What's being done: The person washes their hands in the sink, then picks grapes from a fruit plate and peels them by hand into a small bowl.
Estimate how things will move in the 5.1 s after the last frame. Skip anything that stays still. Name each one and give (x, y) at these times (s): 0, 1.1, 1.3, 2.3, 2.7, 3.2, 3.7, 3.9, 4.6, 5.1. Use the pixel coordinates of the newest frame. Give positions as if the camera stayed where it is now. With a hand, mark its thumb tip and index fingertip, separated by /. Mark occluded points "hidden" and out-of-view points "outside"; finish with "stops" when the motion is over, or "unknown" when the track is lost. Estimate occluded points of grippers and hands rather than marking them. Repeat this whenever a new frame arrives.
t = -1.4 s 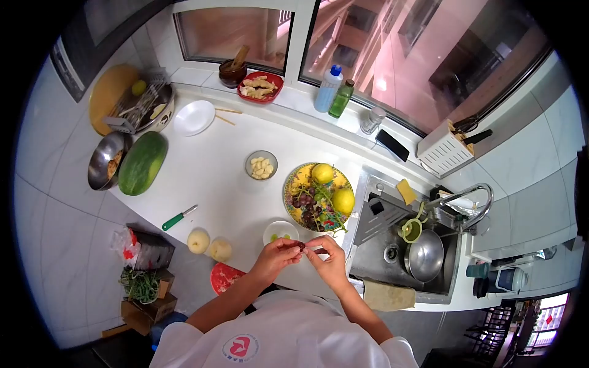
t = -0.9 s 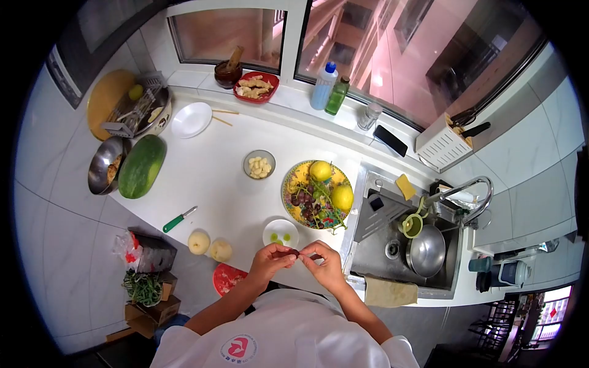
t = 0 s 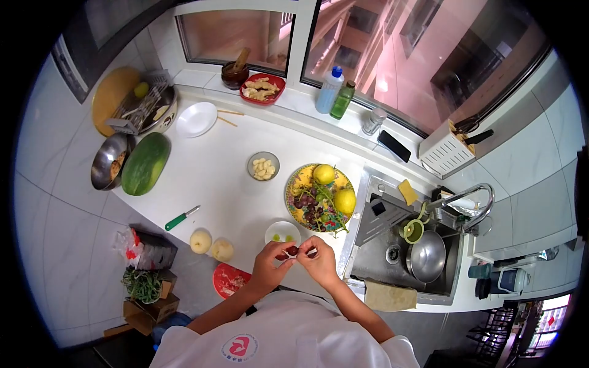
left hand: (294, 259)/(293, 243) (292, 254)/(292, 242) (289, 255)/(290, 241) (289, 259)/(289, 246) (289, 259)/(292, 246) (285, 252)/(290, 239) (285, 251)/(289, 241) (289, 252)/(295, 243) (298, 259)/(304, 249) (298, 256)/(303, 248)
right hand: (300, 251)/(305, 250) (300, 250)/(301, 248) (302, 249)/(303, 247) (298, 255)/(300, 252) (300, 249)/(302, 249) (312, 244)/(310, 243) (317, 244)/(315, 239) (310, 251)/(308, 244) (309, 255)/(312, 253) (309, 252)/(310, 252)

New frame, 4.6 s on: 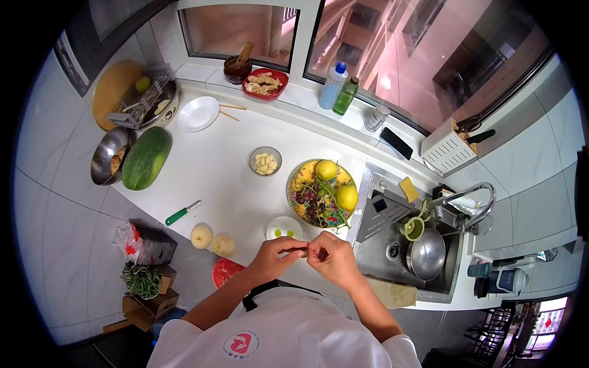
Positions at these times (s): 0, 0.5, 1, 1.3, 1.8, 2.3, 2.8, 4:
grape: (303, 249) (305, 247) (305, 248) (297, 238) (298, 240) stops
left hand: (301, 255)/(307, 245) (301, 252)/(307, 244) (297, 249)/(304, 242) (289, 239)/(300, 232) (290, 237)/(302, 233) (290, 239)/(302, 241) stops
right hand: (312, 250)/(315, 249) (312, 247)/(313, 248) (320, 242)/(318, 244) (332, 242)/(331, 244) (314, 249)/(314, 244) (307, 254)/(307, 246) stops

